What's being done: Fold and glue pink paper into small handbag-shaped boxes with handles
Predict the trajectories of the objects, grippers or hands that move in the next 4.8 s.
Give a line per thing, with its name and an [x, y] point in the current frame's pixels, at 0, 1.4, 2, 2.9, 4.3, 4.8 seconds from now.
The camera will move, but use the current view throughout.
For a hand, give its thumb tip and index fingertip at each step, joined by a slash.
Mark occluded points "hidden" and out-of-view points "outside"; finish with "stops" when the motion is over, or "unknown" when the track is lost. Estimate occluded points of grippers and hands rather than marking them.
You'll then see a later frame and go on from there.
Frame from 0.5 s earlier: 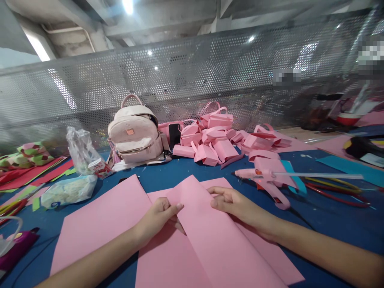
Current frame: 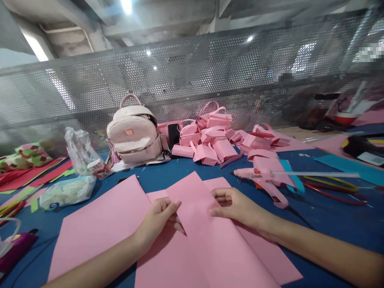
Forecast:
folded pink paper sheet: [211, 234] [214, 238] [214, 239] [212, 241] [205, 225] [205, 225]
left hand: [185, 198]/[182, 217] [194, 212]/[192, 235] [186, 200]/[184, 220] [189, 204]/[175, 221] [180, 194]/[173, 211] [185, 201]/[181, 218]
right hand: [208, 215]/[202, 204] [207, 210]/[197, 201] [205, 219]/[199, 208] [205, 226]/[197, 204] [208, 215]/[198, 201] [207, 215]/[196, 201]

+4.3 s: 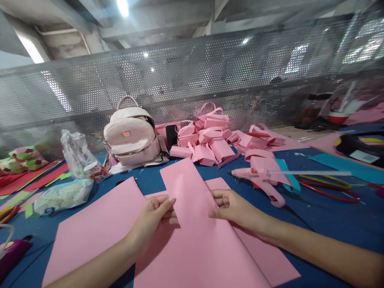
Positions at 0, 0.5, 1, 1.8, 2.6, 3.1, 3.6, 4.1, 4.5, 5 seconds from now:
folded pink paper sheet: [204, 226] [204, 226] [203, 225] [205, 233] [205, 237] [202, 239] [196, 239] [194, 239] [201, 231] [204, 234]
left hand: [178, 196]/[172, 213] [183, 202]/[180, 219] [183, 200]/[175, 219] [189, 205]/[174, 224] [194, 213]/[181, 233] [193, 222]/[170, 231] [188, 225]/[163, 229] [183, 228]/[156, 234] [189, 210]/[176, 226] [175, 188]/[166, 205]
right hand: [207, 216]/[196, 202] [205, 216]/[195, 202] [205, 206]/[203, 207] [204, 199]/[214, 212] [206, 192]/[213, 205] [205, 193]/[218, 201] [206, 188]/[211, 194] [207, 190]/[217, 199] [203, 201]/[202, 203] [202, 212]/[206, 215]

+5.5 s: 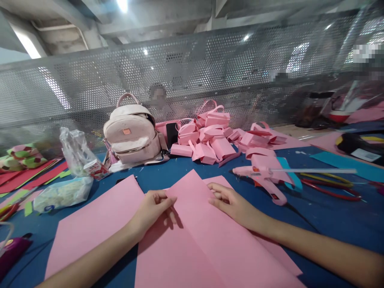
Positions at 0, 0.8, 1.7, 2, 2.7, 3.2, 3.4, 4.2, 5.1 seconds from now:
folded pink paper sheet: [215, 234] [222, 242] [206, 220] [207, 224] [208, 228] [208, 227] [208, 228] [208, 226] [196, 229]
left hand: [182, 194]/[173, 207] [182, 209]/[181, 207] [174, 217]/[182, 208] [172, 219]/[182, 209] [172, 217]/[181, 209] [174, 220]/[184, 207] [174, 221]/[183, 208] [173, 223]/[184, 212] [173, 202]/[168, 212]
right hand: [205, 198]/[200, 195] [187, 196]/[183, 200] [187, 192]/[179, 196] [184, 192]/[183, 196] [180, 194]/[180, 197] [179, 194]/[179, 198] [180, 196]/[181, 195] [188, 195]/[191, 193] [171, 200]/[170, 199]

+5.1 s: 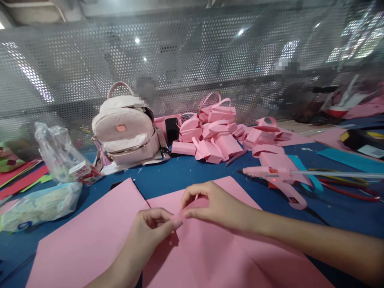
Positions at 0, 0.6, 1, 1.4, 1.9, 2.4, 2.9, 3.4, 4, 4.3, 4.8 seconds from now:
folded pink paper sheet: [219, 254] [218, 253] [203, 234] [199, 234] [199, 235] [203, 237] [203, 237] [197, 229] [200, 223] [198, 222] [191, 218]
left hand: [185, 217]/[178, 227] [184, 217]/[180, 230] [165, 194]/[164, 203] [162, 191]/[162, 200] [162, 189]/[159, 200] [169, 196]/[165, 206] [169, 199]/[166, 208] [162, 192]/[160, 201] [163, 189]/[160, 197] [171, 200]/[169, 212] [163, 191]/[159, 207]
right hand: [183, 215]/[182, 214] [185, 216]/[180, 211] [187, 186]/[192, 183] [190, 174]/[186, 181] [187, 179]/[206, 188] [187, 184]/[208, 189] [190, 180]/[193, 186] [189, 182]/[198, 188] [185, 192]/[206, 194] [185, 191]/[204, 196] [190, 182]/[209, 191]

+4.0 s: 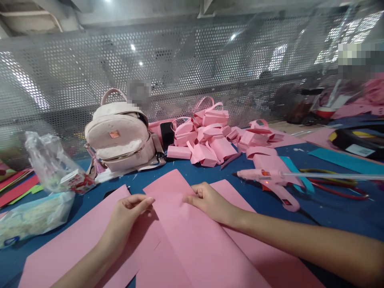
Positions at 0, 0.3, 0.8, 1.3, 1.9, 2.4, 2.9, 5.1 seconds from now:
folded pink paper sheet: [193, 230] [191, 229] [184, 225] [179, 213] [174, 204] [171, 203] [167, 203] [170, 203]
left hand: [156, 196]/[153, 204] [164, 207]/[162, 220] [156, 198]/[153, 215] [151, 194]/[146, 210] [148, 188]/[143, 205] [141, 183]/[138, 199] [136, 177]/[133, 187] [135, 179]/[131, 192]
right hand: [179, 198]/[200, 199] [178, 197]/[198, 201] [182, 188]/[202, 196] [182, 190]/[204, 196] [185, 184]/[203, 195] [183, 187]/[203, 196] [181, 189]/[198, 198] unknown

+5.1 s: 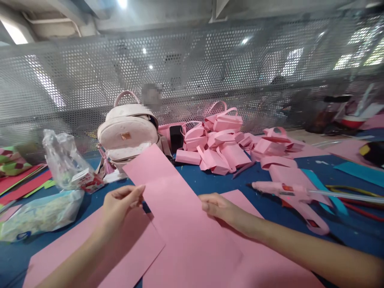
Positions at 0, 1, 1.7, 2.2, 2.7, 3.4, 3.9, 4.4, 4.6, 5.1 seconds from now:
folded pink paper sheet: [180, 214] [186, 227] [189, 247] [190, 251] [186, 225] [170, 203] [154, 188] [155, 182] [185, 216] outside
left hand: [145, 185]/[140, 197] [167, 204]/[157, 218] [173, 219]/[163, 237] [175, 225]/[165, 242] [156, 196]/[151, 213] [135, 179]/[132, 186] [122, 170]/[119, 175] [126, 172]/[122, 179] [157, 194]/[152, 210] outside

